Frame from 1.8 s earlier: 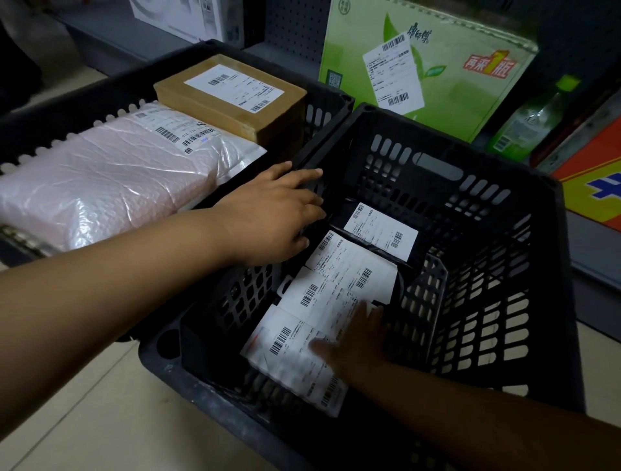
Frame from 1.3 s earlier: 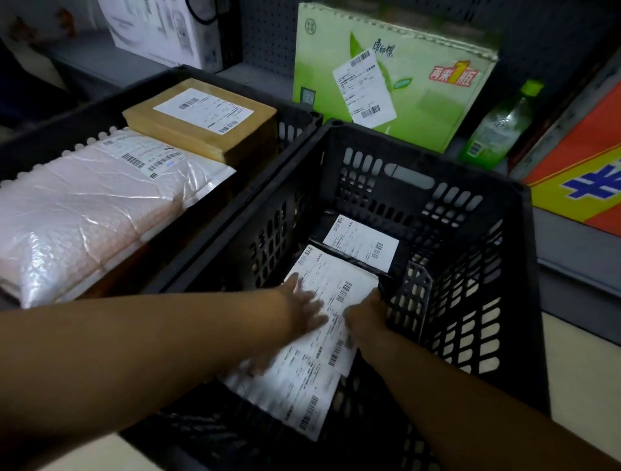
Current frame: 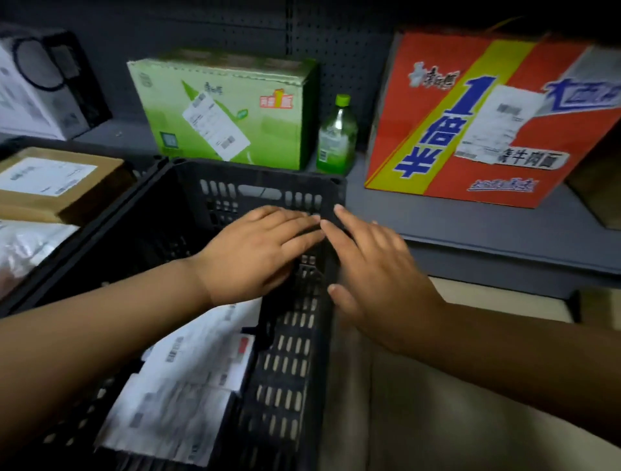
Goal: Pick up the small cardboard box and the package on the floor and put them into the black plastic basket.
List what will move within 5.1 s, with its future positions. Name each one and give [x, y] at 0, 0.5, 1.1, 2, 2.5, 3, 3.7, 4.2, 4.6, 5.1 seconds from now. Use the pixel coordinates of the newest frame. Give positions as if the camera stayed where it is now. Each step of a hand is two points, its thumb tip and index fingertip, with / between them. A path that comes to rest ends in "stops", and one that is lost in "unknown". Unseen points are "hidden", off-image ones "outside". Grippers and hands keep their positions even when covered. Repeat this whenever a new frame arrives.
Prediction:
black plastic package with white label: hidden outside outside outside [537, 258] [416, 142] [244, 243] [254, 252] [252, 252] [248, 250]
left hand: [288, 269]/[316, 229] [535, 294]/[545, 254] [589, 330]/[593, 294] [575, 340]/[588, 300] [509, 301]/[491, 205] [420, 171]/[358, 65] [246, 265]/[260, 208] [241, 267]/[253, 228] [224, 263]/[239, 224] [257, 278]/[270, 239]
right hand: [330, 290]/[325, 223] [565, 329]/[583, 273] outside outside [558, 227]/[559, 211] [443, 76]/[447, 83] [297, 231]/[303, 192] [296, 234]/[305, 221] [296, 229]/[301, 220] [294, 227]/[298, 224]

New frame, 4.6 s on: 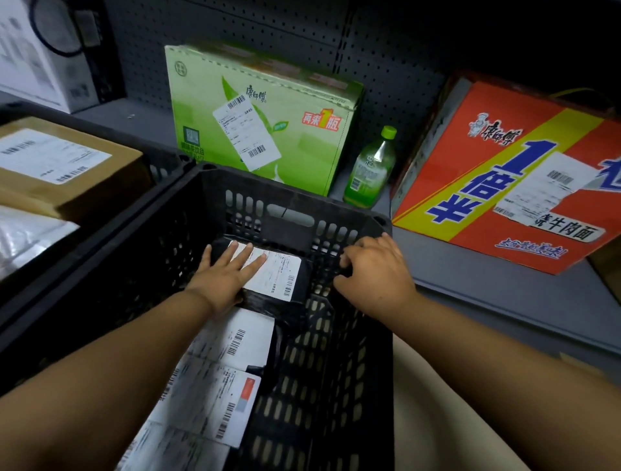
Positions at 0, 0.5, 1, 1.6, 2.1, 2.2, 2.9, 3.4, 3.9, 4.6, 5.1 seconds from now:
white retail box with hang tab: outside outside outside outside outside outside outside outside [593, 361] [607, 367] [576, 438]
left hand: [237, 289]/[262, 248] [273, 312]/[296, 271] [392, 290]/[417, 238] outside outside outside outside outside/[618, 397] [586, 359]/[593, 316] [607, 428]/[605, 314] [612, 457]/outside
right hand: [336, 271]/[340, 260] [334, 269]/[337, 265] [440, 298]/[441, 266] outside outside outside outside outside outside outside outside

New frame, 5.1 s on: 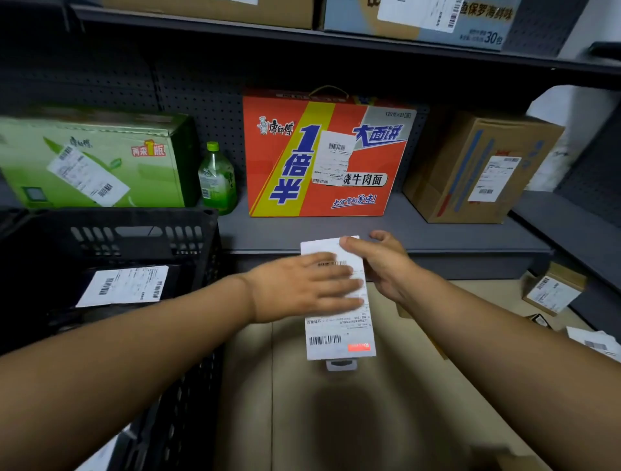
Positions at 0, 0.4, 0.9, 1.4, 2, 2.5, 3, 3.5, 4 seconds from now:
white retail box with hang tab: [338, 299] [308, 303] [146, 237] [116, 339] [111, 342] [124, 341] [137, 339] [136, 339] [134, 346]
left hand: [323, 293]/[358, 292] [306, 297]/[336, 297] [113, 266]/[143, 200] [94, 360]/[118, 298] [75, 360]/[103, 310] [77, 362]/[86, 309] [70, 359]/[84, 308] [73, 358]/[85, 307] [145, 275]/[127, 241]
right hand: [339, 242]/[364, 234] [293, 230]/[302, 227] [210, 229]/[211, 214] [146, 281]/[148, 246] [148, 286]/[155, 260] [163, 294]/[165, 269] [149, 306]/[156, 277] [157, 308]/[143, 275] [172, 254]/[164, 217]

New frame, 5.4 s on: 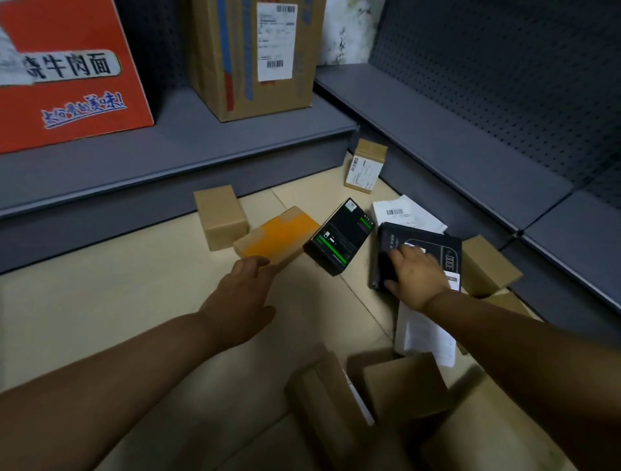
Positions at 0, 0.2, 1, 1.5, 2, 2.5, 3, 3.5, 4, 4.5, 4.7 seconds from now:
black box with green markings: [340, 236] [341, 231] [268, 222] [103, 260] outside outside hidden outside outside outside outside
left hand: [280, 303]/[282, 259] [290, 295]/[289, 253] [223, 263]/[212, 216] [39, 243]/[51, 232] outside outside unknown
right hand: [384, 279]/[389, 254] [326, 262]/[348, 234] [264, 271]/[300, 216] [159, 303]/[162, 201] [112, 197]/[121, 216] outside unknown

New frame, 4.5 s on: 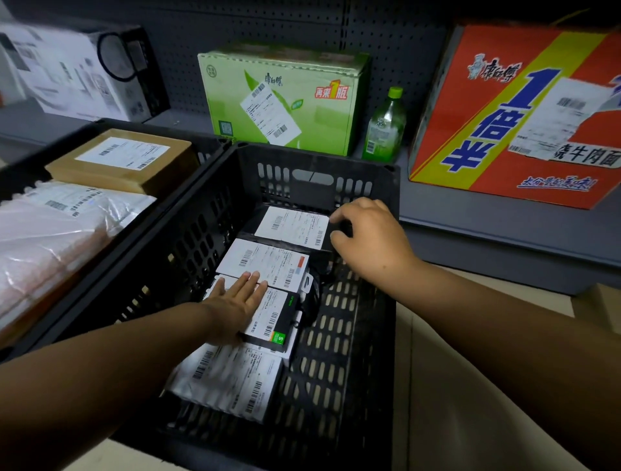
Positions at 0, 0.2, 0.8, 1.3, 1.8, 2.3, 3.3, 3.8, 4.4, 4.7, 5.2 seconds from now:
white retail box with shipping label: outside outside outside outside outside outside outside [556, 234] [291, 285] [233, 368] [230, 365]
left hand: [244, 340]/[263, 278] [287, 306]/[288, 241] outside outside outside outside [577, 246]/[585, 250] [472, 244]/[467, 158] [280, 320]/[300, 228] [225, 401]/[267, 317] [222, 401]/[252, 314]
right hand: [336, 227]/[330, 214] [395, 230]/[385, 216] outside outside outside outside outside [562, 235]/[551, 221] [325, 247]/[329, 226] [299, 256]/[300, 232] [306, 262]/[307, 249]

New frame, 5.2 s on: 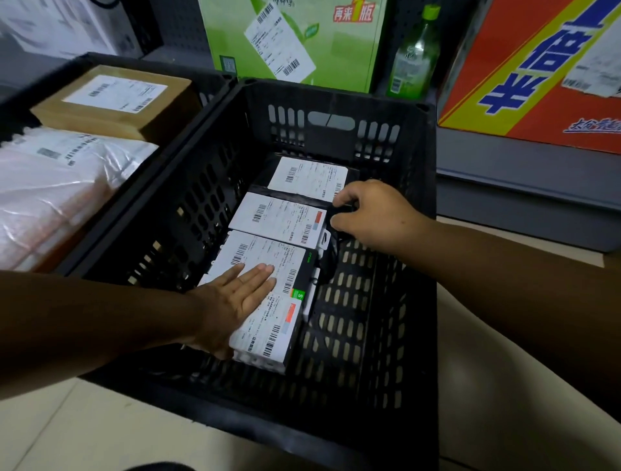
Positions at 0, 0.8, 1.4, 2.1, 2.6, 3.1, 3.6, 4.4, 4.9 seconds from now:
white retail box with shipping label: [252, 323] [269, 320] stops
small cardboard box with orange tape: outside outside outside outside outside outside outside [601, 212] [602, 95]
left hand: [244, 356]/[271, 271] [363, 248]/[374, 178] outside outside outside outside outside [617, 191]/outside [582, 130]/[567, 111]
right hand: [331, 215]/[331, 201] [471, 227]/[449, 196] outside outside outside outside outside outside outside

